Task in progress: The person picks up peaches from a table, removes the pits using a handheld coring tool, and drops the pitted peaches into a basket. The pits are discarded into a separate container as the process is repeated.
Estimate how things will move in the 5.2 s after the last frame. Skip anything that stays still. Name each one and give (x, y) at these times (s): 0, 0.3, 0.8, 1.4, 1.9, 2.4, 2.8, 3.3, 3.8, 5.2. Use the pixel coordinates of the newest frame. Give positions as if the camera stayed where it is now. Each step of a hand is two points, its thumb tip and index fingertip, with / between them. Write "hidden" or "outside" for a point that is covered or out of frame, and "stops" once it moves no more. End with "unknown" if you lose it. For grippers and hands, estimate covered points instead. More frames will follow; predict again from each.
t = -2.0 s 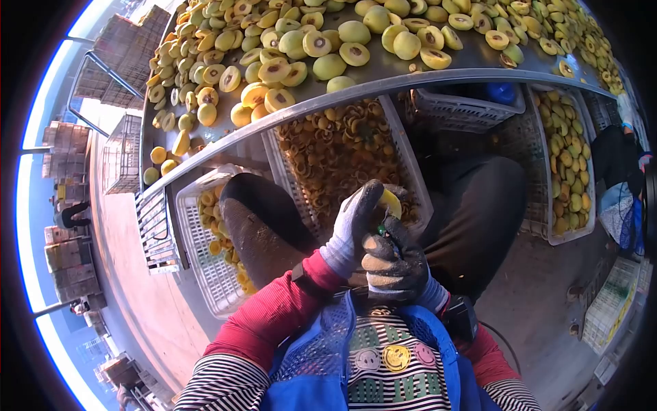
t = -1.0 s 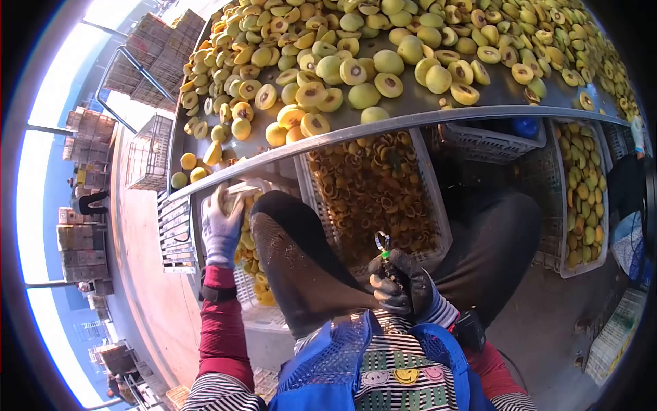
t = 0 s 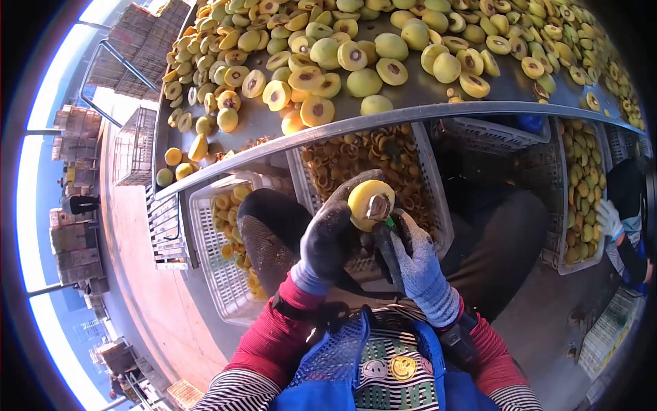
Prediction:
coring tool with green collar: (389, 221) (415, 222) (425, 232) (410, 253) (409, 258) (409, 262) (396, 247) (430, 195) (411, 242) (404, 267)
yellow peach half: (371, 203) (389, 210) (380, 211) (401, 230) (413, 228) (234, 225) hidden hidden hidden hidden
yellow peach half: (317, 111) (317, 111) (317, 111) (317, 111) (317, 111) (317, 111) (325, 102) (380, 202) (396, 230) (404, 253)
left hand: (352, 206)/(375, 180) (382, 209)/(389, 192) (384, 202)/(392, 200) (392, 222)/(400, 210) (422, 228)/(420, 217) (226, 219)/(234, 206) (336, 111)/(313, 100) (392, 187)/(386, 179) (377, 209)/(391, 194) (411, 244)/(418, 234)
right hand: (379, 235)/(383, 227) (401, 236)/(407, 223) (417, 243)/(421, 231) (401, 274)/(410, 252) (421, 257)/(408, 289) (419, 249)/(414, 282) (406, 240)/(391, 271) (425, 204)/(410, 211) (405, 254)/(411, 240) (406, 280)/(391, 295)

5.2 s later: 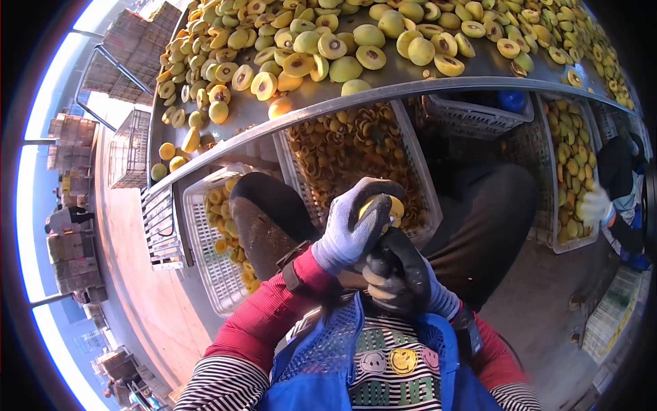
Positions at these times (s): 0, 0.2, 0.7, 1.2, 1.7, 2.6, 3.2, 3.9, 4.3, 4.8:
coring tool with green collar: (386, 230) (383, 237) (359, 251) (356, 219) (540, 161) (480, 192) (443, 115) outside outside (424, 0)
left hand: (389, 202)/(396, 195) (379, 195)/(399, 202) (200, 228)/(191, 221) (323, 211)/(324, 198) (311, 104)/(315, 106) (352, 76)/(348, 77) (352, 71)/(339, 79) (223, 15)/(222, 19) (261, 24)/(257, 21) (260, 31)/(244, 26)
right hand: (389, 243)/(375, 259) (393, 227)/(391, 260) (372, 248)/(356, 271) (354, 226)/(339, 248) (529, 161)/(526, 159) (473, 199)/(475, 196) (444, 134)/(441, 104) outside outside (413, 11)/(422, 9)

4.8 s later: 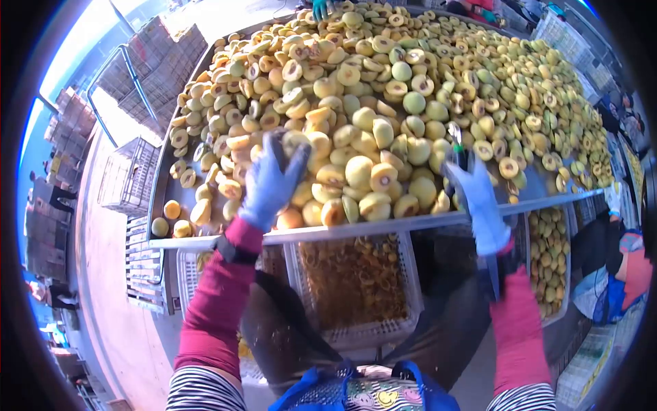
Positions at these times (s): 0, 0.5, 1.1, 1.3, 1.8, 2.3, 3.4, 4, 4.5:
coring tool with green collar: (458, 149) (400, 340) (427, 312) (407, 330) (408, 342) (394, 351) (384, 366) (369, 338) (371, 319)
pale yellow peach half: (295, 146) (387, 328) (380, 339) (384, 327) (384, 331) (385, 337) (372, 340) hidden hidden
yellow peach half: (333, 213) (333, 213) (333, 213) (333, 213) (333, 213) (333, 213) (333, 213) (333, 209) (342, 275)
left hand: (308, 152)/(290, 135) (372, 321)/(384, 299) (380, 321)/(383, 322) (369, 321)/(381, 303) (378, 320)/(386, 305) (379, 327)/(387, 316) (363, 325)/(383, 329) (340, 224)/(318, 202) (344, 267)/(347, 259)
right hand: (447, 163)/(452, 154) (395, 351)/(396, 343) (411, 326)/(419, 313) (398, 341)/(403, 334) (393, 352)/(404, 340) (386, 360)/(394, 342) (388, 354)/(385, 379) (376, 339)/(360, 352) (377, 316)/(370, 315)

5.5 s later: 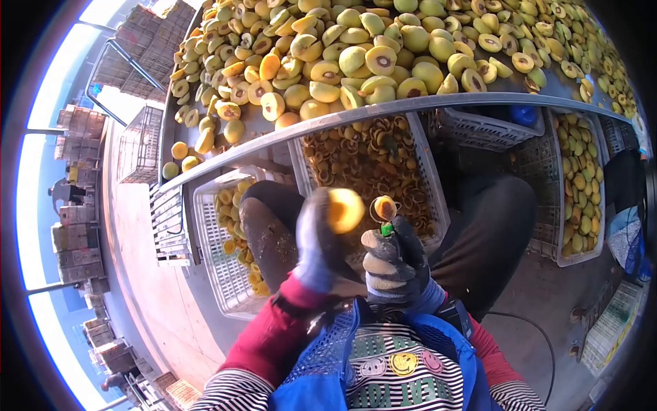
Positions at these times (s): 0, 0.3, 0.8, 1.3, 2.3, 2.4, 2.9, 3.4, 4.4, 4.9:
coring tool with green collar: (387, 229) (368, 220) (405, 189) (389, 209) (374, 216) (368, 214) (392, 188) (400, 220) (403, 229) (413, 229)
yellow peach half: (314, 110) (314, 110) (307, 90) (379, 182) hidden hidden hidden hidden hidden hidden
yellow peach half: (324, 91) (324, 91) (331, 69) (314, 99) (314, 99) (314, 99) (380, 167) (392, 198) (393, 205) (403, 210)
left hand: (317, 196)/(326, 193) (252, 145)/(242, 144) (325, 103)/(310, 88) (367, 172)/(376, 164) (263, 144)/(249, 134) (304, 101)/(284, 94) (375, 151)/(381, 148) (378, 183)/(388, 177) (372, 194)/(383, 186) (390, 189)/(398, 190)
right hand: (397, 221)/(386, 252) (376, 219)/(354, 233) (408, 190)/(390, 199) (378, 223)/(384, 206) (376, 220)/(360, 226) (376, 216)/(356, 221) (384, 203)/(393, 185) (388, 239)/(395, 222) (389, 241)/(398, 228) (405, 241)/(407, 218)

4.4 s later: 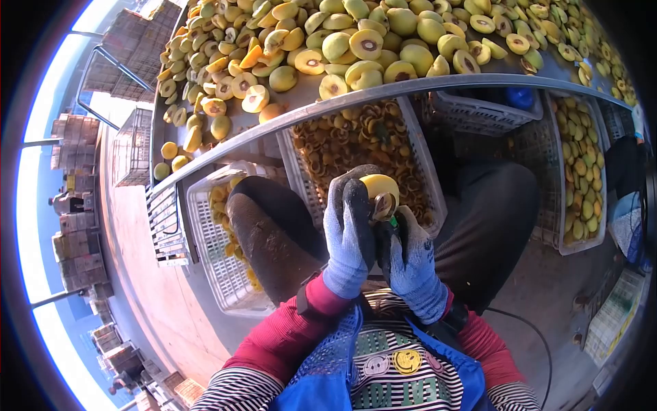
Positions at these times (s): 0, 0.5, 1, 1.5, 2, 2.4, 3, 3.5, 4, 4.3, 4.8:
coring tool with green collar: (393, 221) (404, 221) (400, 226) (399, 225) (403, 228) (402, 221) (395, 236) (385, 244) (388, 247) (387, 246) (398, 233)
yellow peach half: (379, 196) (392, 201) (388, 203) (386, 203) (392, 206) (395, 197) (392, 211) (388, 216) (397, 217) (394, 218) (357, 214)
left hand: (355, 186)/(368, 176) (376, 179)/(385, 179) (378, 189)/(381, 184) (374, 193)/(380, 188) (390, 191)/(388, 191) (401, 183)/(401, 183) (400, 209)/(401, 193) (392, 210)/(395, 204) (392, 201)/(405, 208) (395, 205)/(398, 208) (341, 193)/(359, 195)
right hand: (378, 234)/(387, 220) (395, 233)/(397, 208) (391, 239)/(396, 217) (390, 240)/(400, 211) (392, 252)/(394, 225) (395, 240)/(399, 218) (402, 234)/(388, 253) (396, 237)/(390, 269) (397, 232)/(400, 267) (398, 237)/(396, 270) (410, 224)/(397, 250)

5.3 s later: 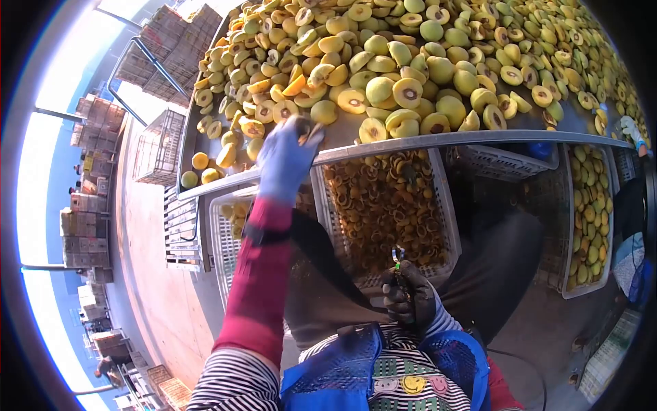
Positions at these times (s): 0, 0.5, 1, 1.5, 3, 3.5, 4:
coring tool with green collar: (397, 266) (410, 221) (403, 244) (410, 260) (411, 274) (389, 266) (434, 213)
yellow peach half: (352, 101) (370, 176) (392, 226) (411, 241) (370, 252) hidden hidden
yellow peach half: (296, 128) (296, 128) (296, 128) (296, 128) (296, 128) (296, 128) (396, 207)
left hand: (322, 130)/(308, 124) (363, 173)/(369, 156) (380, 216)/(385, 198) (418, 232)/(426, 228) (375, 248)/(378, 238) (286, 146)/(273, 147) (400, 226)/(401, 185)
right hand: (408, 266)/(388, 282) (414, 228)/(398, 232) (391, 264)/(400, 243) (402, 281)/(400, 268) (422, 266)/(414, 296) (399, 261)/(385, 286) (425, 215)/(426, 208)

